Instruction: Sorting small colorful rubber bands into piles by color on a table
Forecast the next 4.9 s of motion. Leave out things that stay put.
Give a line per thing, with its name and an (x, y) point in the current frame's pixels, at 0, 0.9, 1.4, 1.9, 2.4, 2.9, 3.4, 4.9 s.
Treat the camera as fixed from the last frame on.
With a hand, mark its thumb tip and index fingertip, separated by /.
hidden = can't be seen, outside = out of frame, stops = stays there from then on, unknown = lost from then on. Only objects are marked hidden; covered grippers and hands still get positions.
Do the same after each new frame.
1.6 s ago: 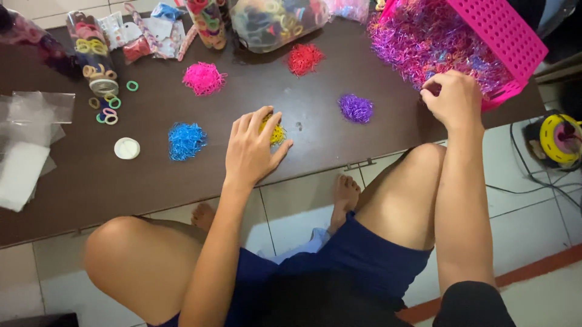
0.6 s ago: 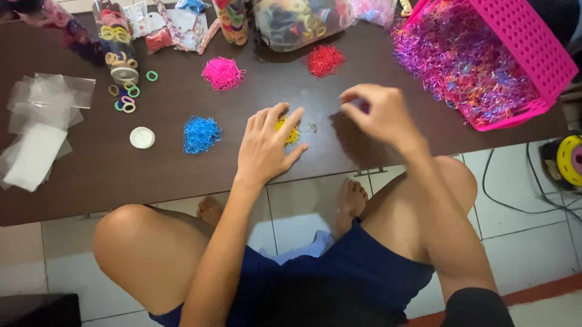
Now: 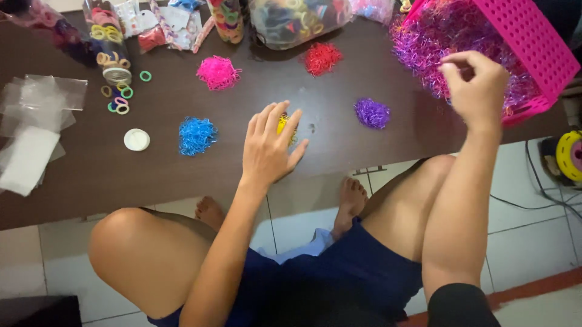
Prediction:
small blue rubber band: hidden hidden hidden hidden (428, 81) (303, 131) (201, 125) hidden
left hand: (305, 136)/(299, 114) (309, 140)/(301, 114) (308, 140)/(299, 115) (309, 141)/(299, 116) (307, 140)/(299, 114) (299, 132)/(299, 130) (197, 127)/(198, 122) (296, 133)/(281, 112)
right hand: (447, 65)/(442, 61) (445, 97)/(440, 95) (442, 88)/(442, 88) (442, 87)/(441, 82) (434, 78)/(432, 80) (309, 134)/(307, 129) (388, 72)/(386, 68) (436, 79)/(432, 79)

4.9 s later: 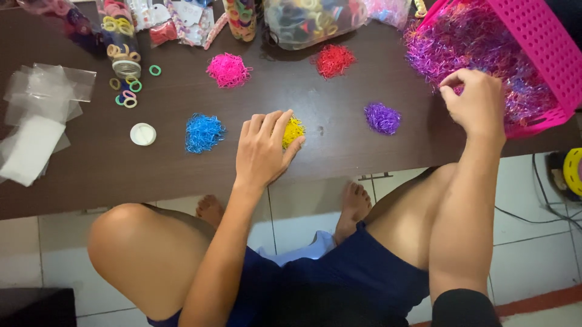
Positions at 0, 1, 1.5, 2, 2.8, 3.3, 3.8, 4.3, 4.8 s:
small pink rubber band: (441, 87) (234, 74) hidden hidden hidden hidden hidden hidden hidden
small purple rubber band: hidden hidden hidden hidden (433, 87) (417, 90) hidden hidden hidden
left hand: (303, 136)/(288, 114) (255, 110)/(240, 79) (315, 148)/(302, 116) (313, 144)/(302, 122) stops
right hand: (446, 87)/(442, 87) (333, 136)/(332, 130) (407, 87)/(404, 83) (447, 102)/(439, 95) (437, 85)/(439, 88) (425, 86)/(426, 83) (398, 81)/(386, 78) (393, 87)/(378, 80) (382, 59)/(371, 38)

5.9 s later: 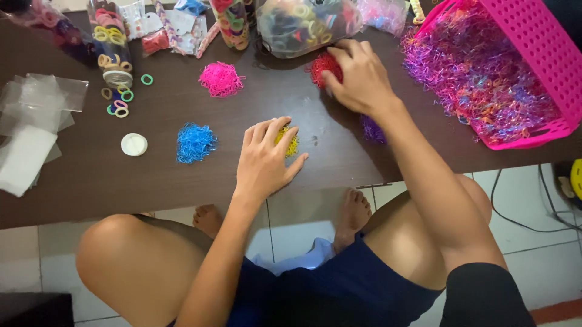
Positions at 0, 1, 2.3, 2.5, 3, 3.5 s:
right hand: (323, 72)/(330, 47) (324, 66)/(320, 53) (422, 58)/(398, 45) (448, 72)/(431, 67) (424, 92)/(428, 91) (416, 95)/(413, 99)

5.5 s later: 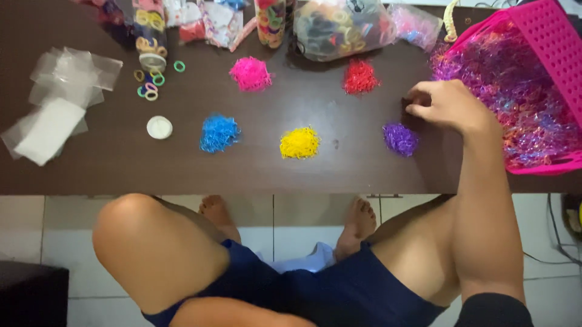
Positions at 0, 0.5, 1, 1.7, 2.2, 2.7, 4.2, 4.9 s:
small purple rubber band: hidden hidden hidden hidden (451, 129) (419, 133) hidden hidden
right hand: (410, 111)/(408, 101) (405, 110)/(404, 99) (435, 99)/(426, 93) (455, 131)/(454, 124) (451, 128)/(458, 123) (433, 131)/(429, 132) (488, 113)/(483, 112) (482, 115)/(482, 113)

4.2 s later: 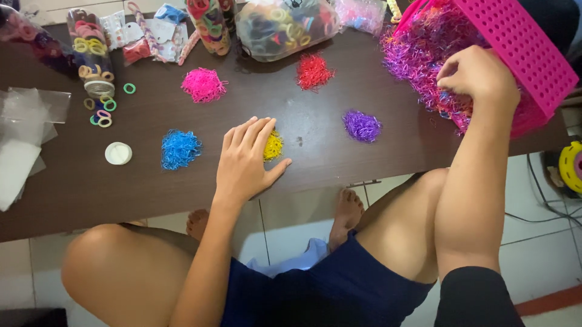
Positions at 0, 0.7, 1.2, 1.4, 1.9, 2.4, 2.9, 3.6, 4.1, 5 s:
left hand: (290, 159)/(273, 121) (289, 158)/(272, 122) (290, 158)/(272, 122) (289, 159)/(272, 122) (288, 159)/(272, 123) (288, 159)/(271, 122) (289, 159)/(272, 123) (286, 163)/(270, 118) (279, 155)/(286, 138) (281, 155)/(279, 126)
right hand: (442, 84)/(439, 84) (438, 87)/(438, 85) (397, 72)/(392, 69) (399, 63)/(394, 57) (396, 79)/(396, 79) (399, 80)/(395, 77) (395, 79)/(392, 79) (312, 117)/(306, 109) (428, 64)/(411, 65) (430, 92)/(427, 90)

